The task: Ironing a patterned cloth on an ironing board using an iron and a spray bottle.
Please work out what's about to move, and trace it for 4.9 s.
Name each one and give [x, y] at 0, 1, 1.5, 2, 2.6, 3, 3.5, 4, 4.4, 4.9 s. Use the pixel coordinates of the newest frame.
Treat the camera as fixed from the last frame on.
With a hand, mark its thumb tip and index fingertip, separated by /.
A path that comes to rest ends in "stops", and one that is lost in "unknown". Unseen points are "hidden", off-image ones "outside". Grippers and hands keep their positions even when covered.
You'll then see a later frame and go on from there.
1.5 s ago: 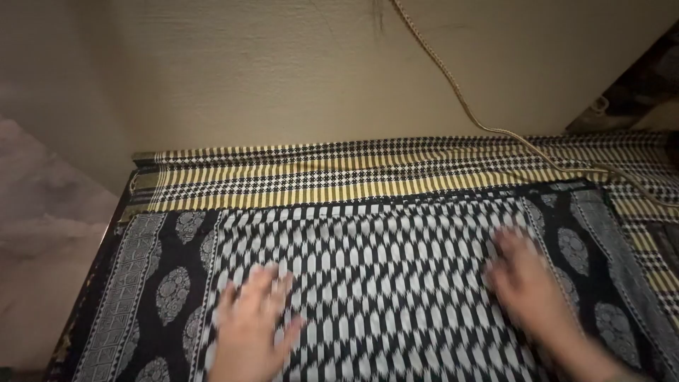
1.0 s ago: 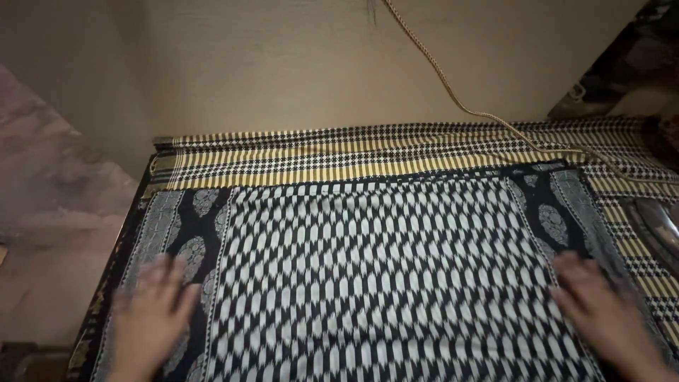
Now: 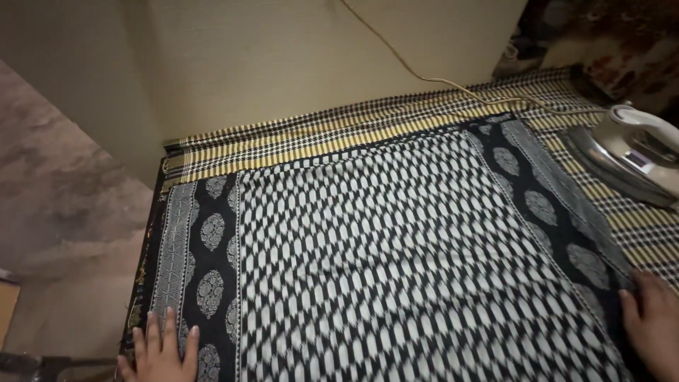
clear spray bottle with black trigger: hidden outside outside outside [611, 357] outside outside outside outside outside
left hand: [194, 329]/[166, 309] [569, 268]/[544, 235] outside [488, 293]/[462, 262] [359, 318]/[339, 290] [282, 342]/[262, 318] outside/[185, 368] [226, 347]/[230, 329] [338, 282]/[335, 270] [470, 252]/[458, 242]
right hand: [626, 291]/[640, 285] outside outside outside [604, 278]/[587, 302] [442, 333]/[449, 367] [290, 340]/[305, 357] outside [541, 378]/outside outside

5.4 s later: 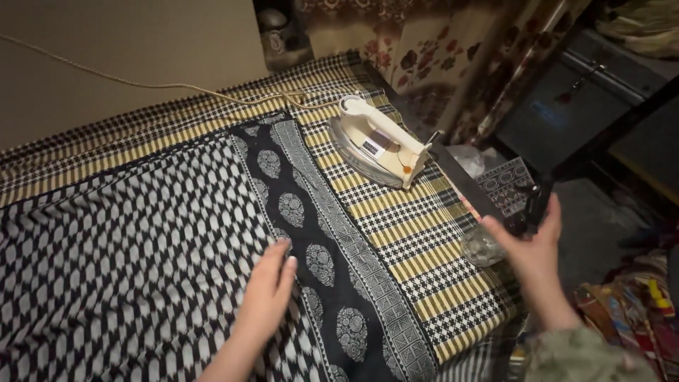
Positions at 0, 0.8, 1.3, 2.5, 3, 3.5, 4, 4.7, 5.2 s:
white and cream electric iron: [379, 143] [379, 143] [379, 143] [379, 143] [386, 154] [411, 199] [377, 302] [396, 289] [357, 306]
clear spray bottle with black trigger: [496, 236] [506, 224] stops
left hand: [288, 259]/[283, 241] [318, 349]/[314, 310] [308, 353]/[308, 306] [348, 160]/[339, 131] [323, 218]/[335, 179] [322, 189]/[330, 183] [332, 185]/[337, 178] [328, 183]/[330, 176] [229, 303]/[221, 274]
right hand: [491, 221]/[550, 193] [422, 342]/[436, 332] [417, 348]/[421, 327] [399, 158]/[408, 144] [372, 131]/[390, 131] [399, 186]/[400, 187] [365, 308]/[372, 307] [380, 271]/[397, 272] [344, 324]/[344, 304]

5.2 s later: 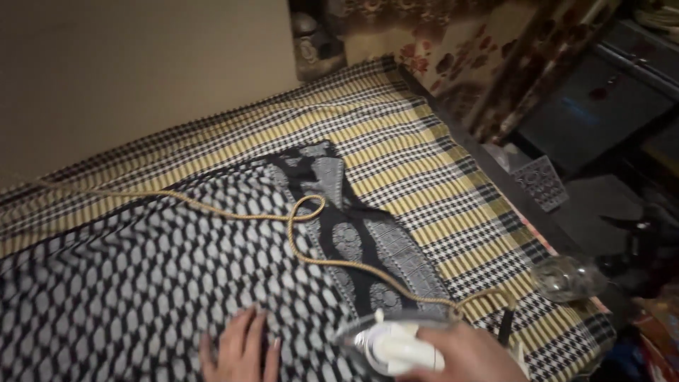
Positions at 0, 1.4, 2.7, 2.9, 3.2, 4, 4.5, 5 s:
white and cream electric iron: [424, 350] [341, 339] [421, 259] [423, 275] outside [457, 342] [413, 245] outside
left hand: [275, 341]/[264, 309] outside/[181, 367] outside/[265, 359] outside/[267, 353] [297, 375]/[267, 343] [299, 369]/[266, 339] outside/[257, 359] outside/[216, 363]
right hand: [413, 372]/[406, 345] [307, 325]/[336, 306] [394, 221]/[421, 239] [394, 245]/[411, 251] outside [428, 339]/[445, 314] [381, 206]/[415, 220] outside

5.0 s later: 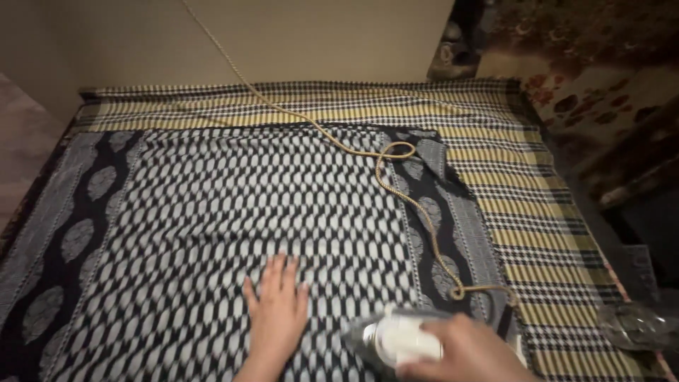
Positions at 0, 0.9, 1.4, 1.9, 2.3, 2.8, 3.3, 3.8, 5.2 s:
white and cream electric iron: [424, 345] [372, 280] [330, 309] [295, 243] [272, 363] [270, 245] [242, 365] [307, 260] [345, 221]
left hand: [304, 285]/[294, 258] [224, 299]/[210, 267] [191, 312]/[169, 271] [86, 298]/[52, 289] [76, 284]/[34, 289] [80, 286]/[54, 289] [56, 281]/[43, 275] [191, 291]/[177, 255] [254, 270]/[238, 237]
right hand: [408, 357]/[411, 333] [349, 265]/[367, 269] [314, 322]/[331, 293] [268, 218]/[291, 232] outside/[272, 369] [246, 216]/[278, 228] outside/[248, 368] [292, 247]/[315, 243] [325, 192]/[354, 210]

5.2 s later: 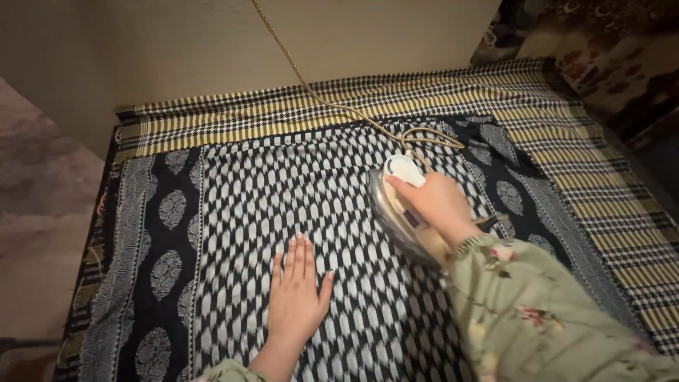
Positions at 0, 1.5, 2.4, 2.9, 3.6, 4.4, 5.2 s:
white and cream electric iron: [414, 212] [456, 293] [500, 207] [537, 336] [543, 191] [530, 317] [393, 215]
left hand: [327, 273]/[302, 241] [323, 257]/[298, 233] [386, 266]/[364, 231] [424, 265]/[402, 226] [427, 268]/[408, 230] [383, 255]/[374, 234] [233, 325]/[209, 298]
right hand: [393, 185]/[417, 201] [441, 286]/[459, 282] [487, 172]/[501, 198] [538, 349]/[530, 331] [527, 158]/[546, 181] [524, 318]/[535, 317] [377, 183]/[397, 207]

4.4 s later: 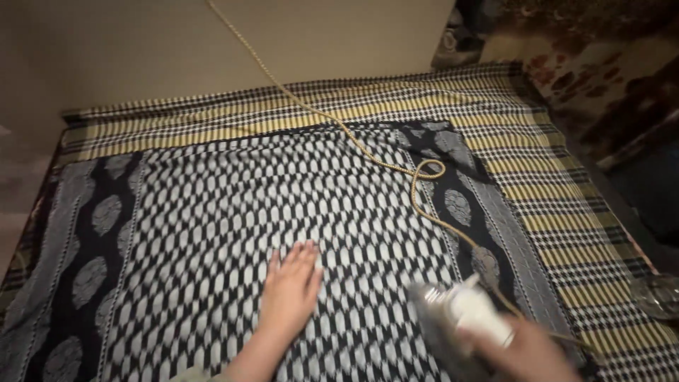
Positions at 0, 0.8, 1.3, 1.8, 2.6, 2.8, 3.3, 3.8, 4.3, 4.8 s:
white and cream electric iron: [472, 332] [329, 230] outside [221, 237] [134, 345] [117, 271] outside [58, 317] [52, 305] [31, 328]
left hand: [319, 270]/[314, 248] [156, 346]/[132, 318] [73, 333]/[37, 307] [60, 307]/[14, 303] [37, 278]/[17, 279] [38, 287]/[15, 286] [28, 282]/[31, 261] outside outside outside
right hand: [464, 334]/[479, 332] [311, 197]/[335, 220] outside [183, 218]/[228, 225] [101, 366]/[151, 321] [75, 273]/[129, 254] outside/[110, 376] [7, 330]/[79, 298] outside/[46, 299] outside/[32, 315]

